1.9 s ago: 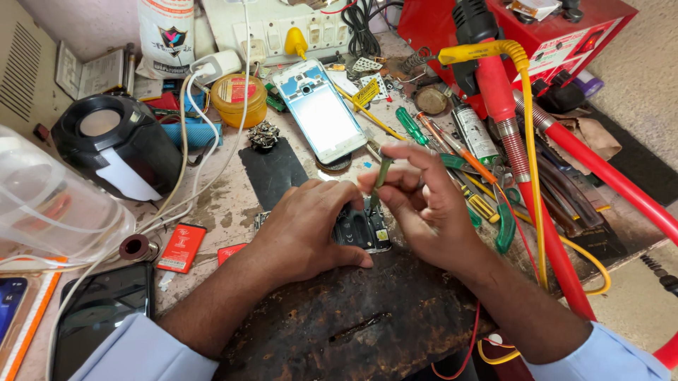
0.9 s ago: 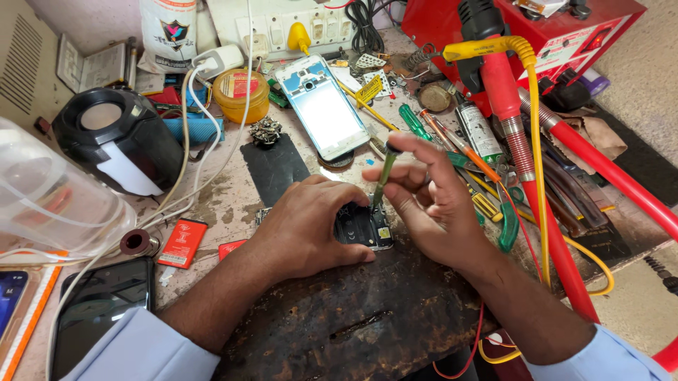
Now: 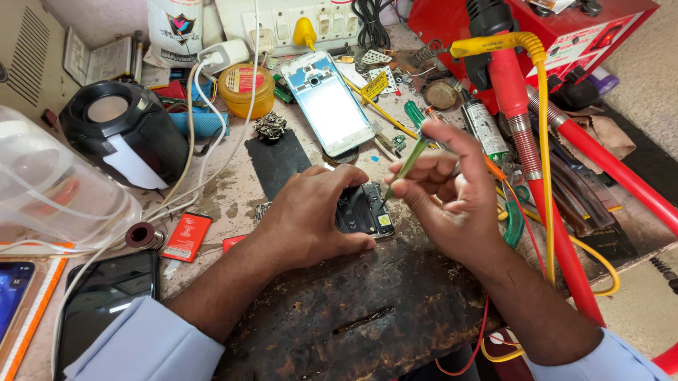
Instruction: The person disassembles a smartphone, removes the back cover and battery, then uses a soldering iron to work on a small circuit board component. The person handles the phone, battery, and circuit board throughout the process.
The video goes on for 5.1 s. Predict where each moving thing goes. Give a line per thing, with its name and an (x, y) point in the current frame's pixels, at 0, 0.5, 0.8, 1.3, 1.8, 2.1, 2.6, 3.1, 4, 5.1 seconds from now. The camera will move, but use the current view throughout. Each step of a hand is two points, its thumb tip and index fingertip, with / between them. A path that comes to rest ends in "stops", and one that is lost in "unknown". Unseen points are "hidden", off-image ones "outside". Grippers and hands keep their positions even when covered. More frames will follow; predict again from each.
thin green screwdriver: (405, 169) (398, 188) (396, 190) (398, 196) (402, 198) (395, 202) (396, 200) (415, 188) (424, 189) (416, 189)
left hand: (372, 247)/(362, 181) (371, 249)/(356, 181) (369, 248)/(356, 187) (371, 251)/(375, 216) (366, 247)/(376, 228) (374, 243)/(372, 229) (374, 238)/(373, 226) (374, 233)/(375, 218) (384, 248)/(379, 229) (375, 240)/(374, 236)
right hand: (398, 191)/(429, 129) (387, 213)/(404, 151) (383, 217)/(408, 156) (395, 211)/(404, 161) (398, 214)/(408, 171) (394, 216)/(397, 170) (396, 221)/(408, 175) (408, 208)/(433, 154) (400, 214)/(444, 160) (409, 216)/(428, 167)

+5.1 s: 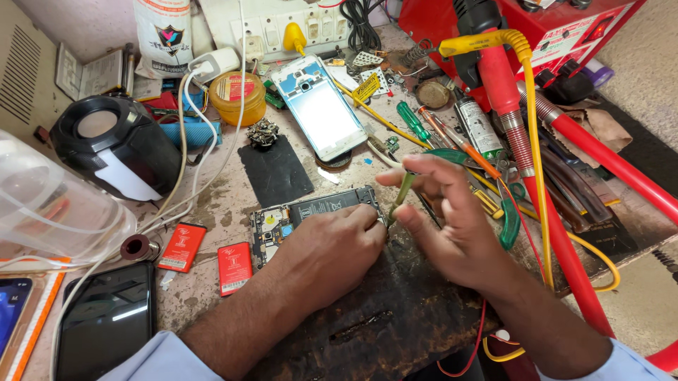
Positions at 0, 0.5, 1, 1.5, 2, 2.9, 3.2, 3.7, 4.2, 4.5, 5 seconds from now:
opened smartphone: (318, 225) (318, 226) (317, 229) (320, 227) (319, 228) (320, 226) (316, 230) (318, 196) (319, 204) (319, 207) (295, 193)
thin green screwdriver: (402, 195) (401, 184) (393, 203) (400, 199) (440, 167) (450, 156) (449, 155) (450, 155) (452, 152) (452, 150) (423, 175)
small black phone module with yellow sticker: (371, 206) (372, 215) (372, 223) (376, 221) (375, 219) (374, 217) (372, 225) hidden hidden hidden hidden
left hand: (365, 247)/(364, 242) (374, 236)/(370, 225) (373, 190)/(361, 186) (368, 223)/(372, 215) (381, 247)/(380, 241) (354, 275)/(335, 211) (344, 255)/(334, 225) (334, 187)/(359, 164) (340, 175)/(354, 167) (344, 182)/(356, 173) (305, 170)/(315, 153)
right hand: (396, 222)/(412, 173) (398, 214)/(413, 154) (386, 232)/(397, 179) (402, 216)/(413, 161) (440, 180)/(484, 120) (444, 165)/(492, 111) (441, 165)/(491, 111) (442, 164)/(492, 109) (443, 163)/(491, 111) (443, 163)/(491, 110) (412, 185)/(408, 164)

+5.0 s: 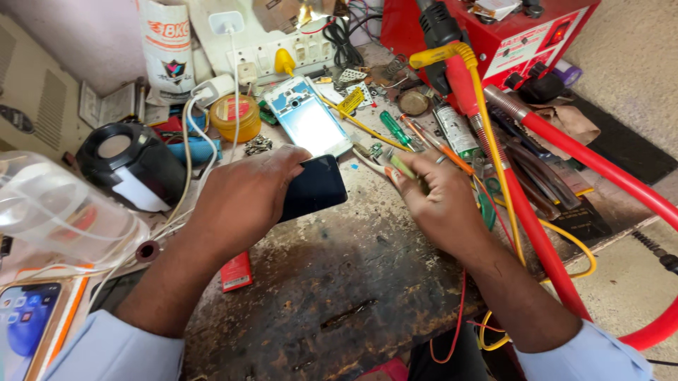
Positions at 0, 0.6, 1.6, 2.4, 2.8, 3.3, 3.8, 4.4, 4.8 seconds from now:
opened smartphone: (284, 194) (269, 195) (275, 206) (295, 218) (308, 234) (302, 233) (305, 234) (307, 226) (313, 221)
thin green screwdriver: (405, 170) (377, 186) (349, 178) (413, 160) (424, 214) (426, 164) (417, 164) stops
small black phone module with yellow sticker: hidden hidden hidden hidden (357, 224) (351, 221) (353, 221) (358, 215) (368, 210)
left hand: (293, 173)/(302, 157) (278, 176)/(288, 160) (287, 200)/(302, 177) (327, 222)/(338, 199) (333, 257)/(328, 254) (361, 265)/(332, 192) (354, 261)/(333, 191) (356, 254)/(339, 179) (360, 247)/(348, 180)
right hand: (394, 181)/(390, 162) (360, 202)/(370, 194) (338, 184)/(346, 179) (385, 161)/(408, 177) (400, 216)/(395, 205) (425, 174)/(424, 147) (419, 178)/(421, 156) (375, 190)/(366, 184) (385, 186)/(373, 181)

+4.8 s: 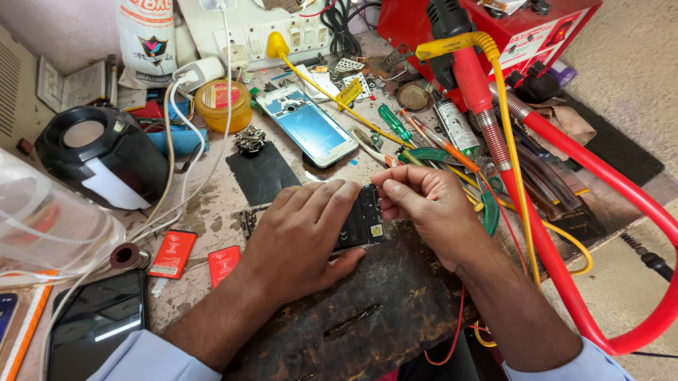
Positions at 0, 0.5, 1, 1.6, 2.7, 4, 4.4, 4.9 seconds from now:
opened smartphone: (315, 223) (329, 224) (312, 212) (306, 214) (307, 212) (335, 211) (338, 212) (342, 215)
small black phone module with yellow sticker: (373, 214) (383, 223) (378, 212) (377, 201) (402, 196) (392, 189) stops
left hand: (361, 251)/(352, 181) (363, 266)/(366, 184) (356, 237)/(365, 179) (348, 219)/(365, 184) (348, 236)/(337, 167) (356, 265)/(354, 215) (360, 267)/(356, 219) (355, 268)/(346, 226)
right hand: (386, 187)/(373, 182) (401, 203)/(390, 183) (389, 213)/(391, 196) (368, 227)/(384, 212) (392, 200)/(395, 187) (382, 246)/(376, 201) (382, 246)/(376, 206) (378, 251)/(372, 208)

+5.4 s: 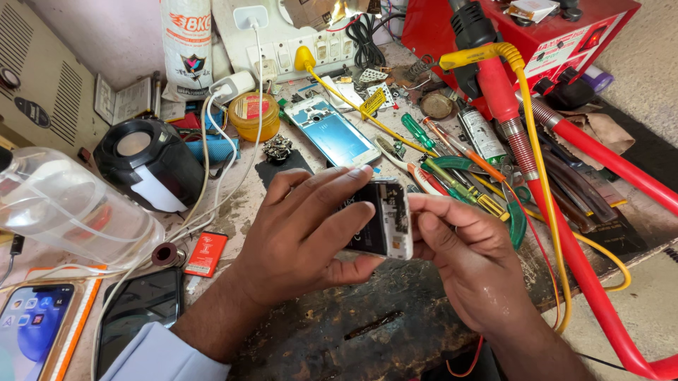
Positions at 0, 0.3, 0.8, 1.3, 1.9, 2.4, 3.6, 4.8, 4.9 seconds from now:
opened smartphone: (341, 217) (332, 216) (326, 222) (330, 229) (329, 237) (331, 235) (328, 252) stops
left hand: (379, 254)/(363, 203) (373, 245)/(358, 201) (368, 254)/(365, 207) (365, 264)/(358, 190) (365, 276)/(362, 206) (365, 275)/(367, 203) (349, 294)/(351, 234) (376, 267)/(370, 232) (374, 244)/(368, 232)
right hand: (433, 220)/(411, 203) (426, 213)/(401, 201) (400, 218)/(391, 207) (412, 219)/(388, 210) (406, 231)/(400, 212) (407, 229)/(403, 214) (393, 245)/(389, 237) (439, 188)/(443, 173) (432, 204)/(436, 189)

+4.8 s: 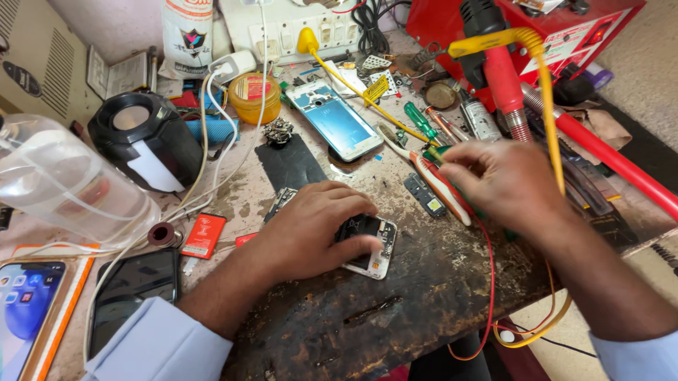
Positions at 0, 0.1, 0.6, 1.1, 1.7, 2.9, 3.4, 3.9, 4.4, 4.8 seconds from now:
opened smartphone: (333, 233) (331, 233) (330, 233) (331, 232) (330, 230) (320, 223) (319, 226) (320, 230) stops
white and orange toothbrush: (424, 170) (423, 168) (423, 160) (420, 171) (423, 137) (399, 159) stops
dark metal tweezers: hidden hidden hidden hidden hidden (395, 216) (402, 216) (455, 187) (445, 194) (462, 192)
left hand: (379, 249)/(373, 215) (377, 227)/(371, 215) (369, 224)/(368, 214) (374, 223)/(368, 215) (382, 223)/(360, 227) (365, 234)/(361, 234) (361, 221)/(356, 220) (372, 227)/(363, 218) (366, 223)/(364, 216) (381, 280)/(365, 219)
right hand: (443, 174)/(448, 159) (435, 189)/(439, 175) (422, 173)/(432, 166) (399, 144)/(415, 147) (409, 74)/(436, 94) (393, 224)/(392, 207) (387, 225)/(394, 208) (453, 170)/(430, 177) (429, 213)/(420, 206) (419, 226)/(419, 207)

